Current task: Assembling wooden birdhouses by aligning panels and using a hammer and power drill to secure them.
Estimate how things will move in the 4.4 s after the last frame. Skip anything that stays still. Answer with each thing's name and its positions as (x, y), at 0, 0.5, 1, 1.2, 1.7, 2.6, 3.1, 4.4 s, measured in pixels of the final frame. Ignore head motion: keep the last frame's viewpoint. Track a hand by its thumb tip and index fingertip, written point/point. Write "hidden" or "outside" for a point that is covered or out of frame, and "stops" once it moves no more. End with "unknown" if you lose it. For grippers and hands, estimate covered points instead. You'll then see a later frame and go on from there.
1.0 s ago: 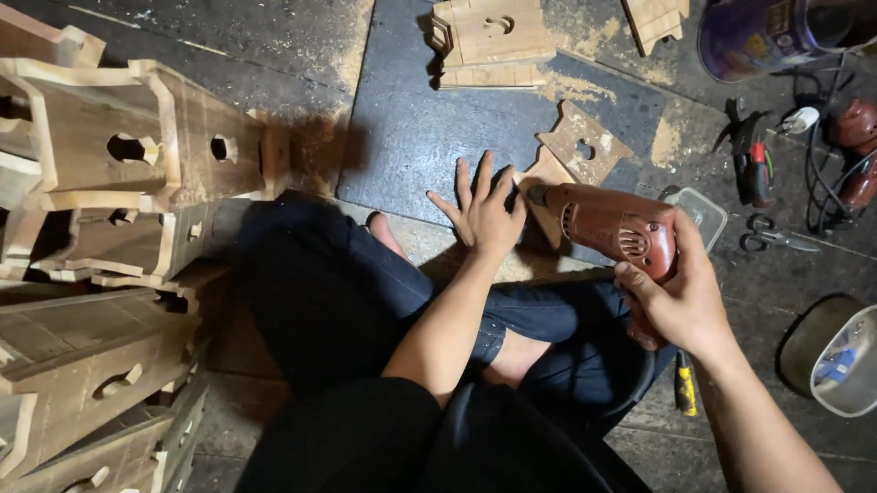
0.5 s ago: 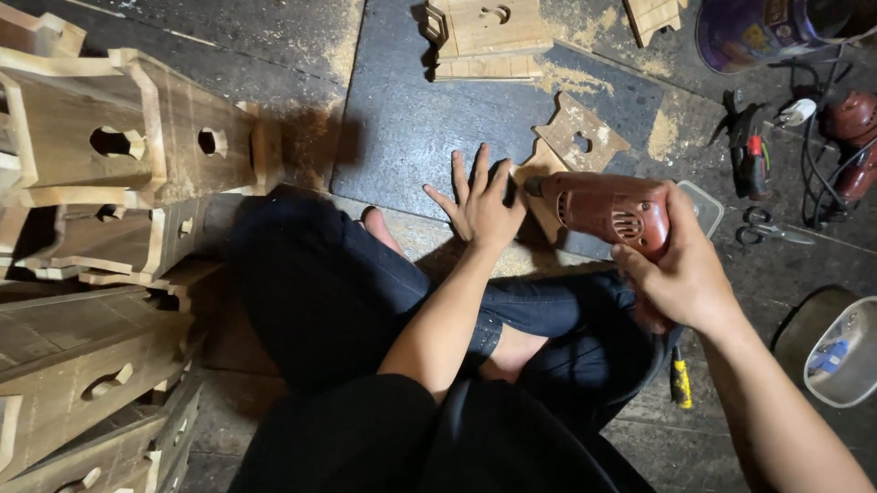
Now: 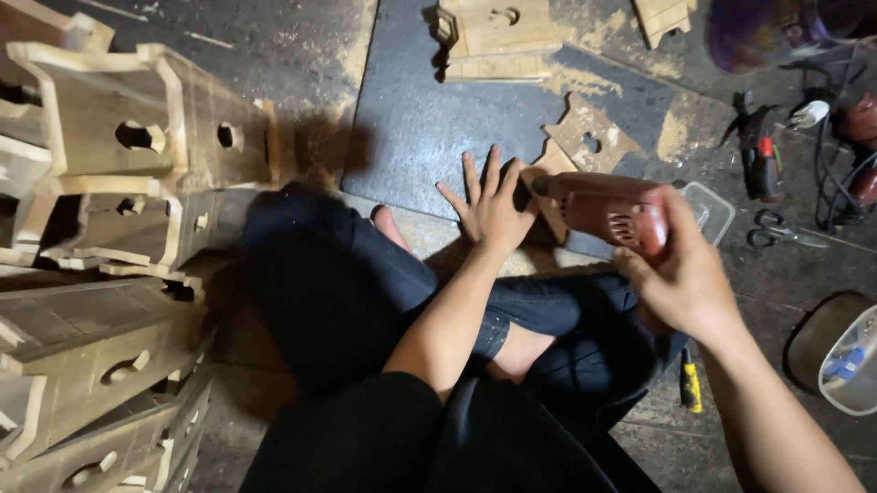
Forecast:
red power drill: (607, 214) (630, 242) (626, 244) (617, 238) (667, 277) (651, 291) (622, 280) (595, 219)
small wooden panel with cutout hole: (552, 179) (559, 186) (557, 187) (557, 186) (546, 195) (531, 196) (535, 191) (534, 183)
left hand: (538, 206)/(520, 163) (536, 207)/(527, 163) (539, 210)/(525, 164) (548, 226)/(526, 162) (534, 233)/(513, 174) (523, 231)/(521, 184) (527, 225)/(522, 176) (502, 194)/(501, 164)
right hand: (620, 255)/(655, 184) (639, 280)/(670, 222) (636, 281)/(657, 228) (628, 278)/(652, 211) (675, 325)/(727, 263) (654, 332)/(694, 279) (627, 315)/(660, 264) (605, 254)/(627, 206)

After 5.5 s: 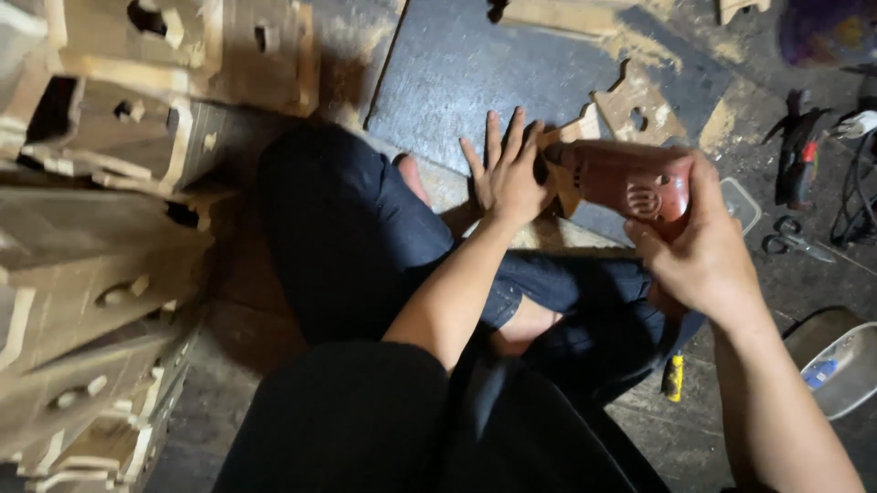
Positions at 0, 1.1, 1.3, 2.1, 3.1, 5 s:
red power drill: (626, 185) (658, 229) (658, 229) (636, 228) (756, 299) (716, 263)
small wooden panel with cutout hole: (575, 148) (575, 162) (575, 162) (576, 161) (555, 159) outside
left hand: (559, 178)/(539, 125) (550, 180)/(541, 122) (552, 181)/(540, 122) (561, 181)/(542, 121) (568, 189)/(536, 118) outside
right hand: (636, 232)/(669, 154) (657, 263)/(693, 211) (656, 265)/(693, 209) (639, 276)/(688, 207) (745, 336)/(812, 314) (705, 298)/(733, 283)

